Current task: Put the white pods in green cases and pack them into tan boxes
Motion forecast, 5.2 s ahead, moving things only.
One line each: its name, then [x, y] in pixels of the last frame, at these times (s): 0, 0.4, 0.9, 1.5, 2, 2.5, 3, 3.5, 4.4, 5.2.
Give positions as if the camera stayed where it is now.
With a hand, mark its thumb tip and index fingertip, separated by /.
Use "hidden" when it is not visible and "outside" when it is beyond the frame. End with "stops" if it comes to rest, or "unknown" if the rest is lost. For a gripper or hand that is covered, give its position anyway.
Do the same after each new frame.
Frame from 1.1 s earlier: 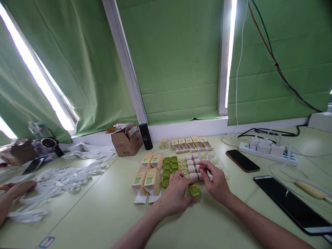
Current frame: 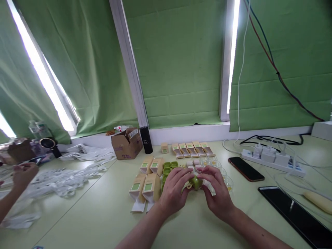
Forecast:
green case: [196, 183] [195, 180] [193, 175] [190, 180] [182, 173] [176, 168] [176, 168] [176, 168] [180, 172] [192, 175]
clear plastic lid: [194, 184] [194, 184] [194, 185] [193, 187] [192, 182] [203, 170] [234, 194] [235, 198] stops
white pod: hidden hidden hidden hidden [187, 176] [180, 170] [181, 170] [181, 171] [185, 171] [187, 174]
small pale yellow ring clip: [189, 185] [191, 183] [189, 173] [186, 175] hidden hidden hidden hidden hidden hidden
left hand: [189, 184]/[195, 176] [192, 184]/[191, 175] [187, 175]/[188, 170] [186, 174]/[187, 178] [179, 168]/[179, 169] [173, 164]/[173, 168] [173, 164]/[173, 168] [173, 164]/[173, 167] [179, 168]/[179, 173] [184, 180]/[189, 170]
right hand: [204, 183]/[197, 178] [201, 184]/[198, 174] [196, 182]/[196, 172] [192, 185]/[192, 175] [193, 184]/[193, 172] [204, 174]/[203, 165] [235, 194]/[234, 199] [242, 197]/[237, 201] [182, 179]/[185, 167] [188, 180]/[189, 169]

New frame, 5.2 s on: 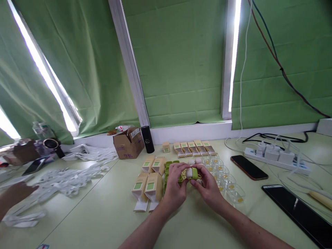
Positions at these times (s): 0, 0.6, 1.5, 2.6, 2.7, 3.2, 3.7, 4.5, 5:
green case: [194, 174] [193, 170] hidden hidden hidden [193, 173] [194, 170] [204, 161] [209, 157]
white pod: [189, 173] [190, 172] [191, 174] [191, 174] [189, 172] [188, 172] [186, 170] [181, 165] [207, 184]
right hand: [190, 179]/[191, 168] [192, 172]/[191, 167] [193, 175]/[189, 166] [194, 173]/[187, 166] [192, 175]/[188, 165] [191, 177]/[187, 167] [193, 176]/[191, 164] [202, 164]/[204, 156] [208, 160]/[210, 152]

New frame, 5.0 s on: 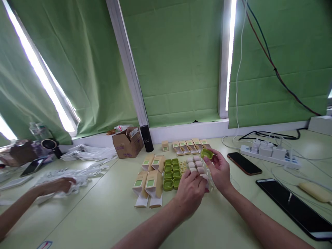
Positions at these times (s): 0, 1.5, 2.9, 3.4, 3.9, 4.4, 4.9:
green case: [207, 154] [190, 167] [191, 170] [191, 172] [190, 173] [189, 173] [187, 171]
left hand: [209, 187]/[206, 187] [185, 172]/[187, 165] [185, 172]/[187, 169] [183, 172]/[186, 172] [183, 173]/[186, 174] [186, 175]/[185, 163] [188, 176]/[187, 164]
right hand: [205, 156]/[207, 149] [190, 172]/[193, 162] [191, 176]/[190, 165] [191, 177]/[188, 165] [190, 178]/[187, 166] [191, 178]/[184, 165] [194, 177]/[188, 169]

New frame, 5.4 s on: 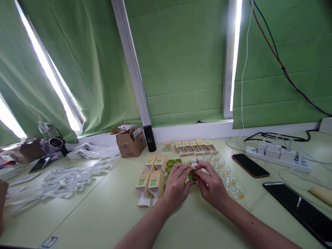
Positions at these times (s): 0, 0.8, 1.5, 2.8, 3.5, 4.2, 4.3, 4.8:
green case: [191, 176] [193, 175] [193, 174] [178, 161] [178, 160] [175, 163] [182, 159] [184, 195]
left hand: [195, 180]/[195, 169] [194, 179]/[195, 169] [191, 176]/[193, 168] [179, 165]/[181, 166] [177, 159]/[177, 162] [177, 160]/[177, 163] [180, 164]/[180, 166] [183, 202]/[181, 199]
right hand: [198, 176]/[191, 173] [198, 173]/[196, 178] [198, 174]/[196, 180] [194, 178]/[192, 184] stops

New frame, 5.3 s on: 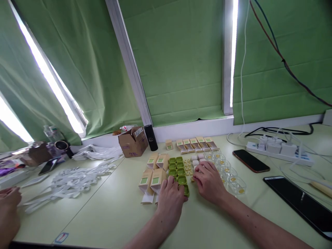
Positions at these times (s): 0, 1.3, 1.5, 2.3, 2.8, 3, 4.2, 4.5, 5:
small tan box: [169, 145] [170, 142] [170, 142] [172, 147] [189, 166] [199, 187] [201, 195] [201, 194] [199, 184]
left hand: [185, 197]/[185, 194] [173, 148]/[170, 144] [174, 149]/[171, 145] [174, 149]/[170, 144] [184, 169]/[183, 152] [191, 194]/[196, 173] [191, 204]/[199, 177] [194, 202]/[197, 178] [198, 193]/[191, 171]
right hand: [195, 176]/[194, 180] [192, 177]/[190, 180] [192, 176]/[190, 180] [198, 170]/[195, 173] [207, 156]/[202, 152] [209, 162]/[202, 160] [213, 181]/[207, 185] [214, 179]/[208, 183] [215, 172]/[207, 169]

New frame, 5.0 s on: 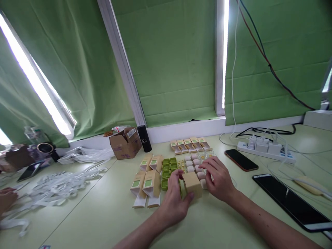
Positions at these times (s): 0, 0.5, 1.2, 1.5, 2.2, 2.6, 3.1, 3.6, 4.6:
small tan box: [192, 185] [183, 164] [184, 168] [186, 169] [187, 170] [186, 169] stops
left hand: [191, 195]/[184, 173] [183, 170]/[178, 158] [183, 175]/[188, 167] [184, 175]/[189, 168] [183, 177]/[188, 167] [180, 178]/[185, 168] [180, 178]/[183, 161] [178, 176]/[178, 158] [180, 176]/[185, 162]
right hand: [207, 172]/[199, 170] [197, 164]/[195, 156] [192, 177]/[190, 162] [192, 178]/[191, 163] [193, 177]/[191, 163] [198, 169]/[195, 159] [203, 170]/[191, 164] [197, 173]/[190, 170] [194, 167]/[194, 170]

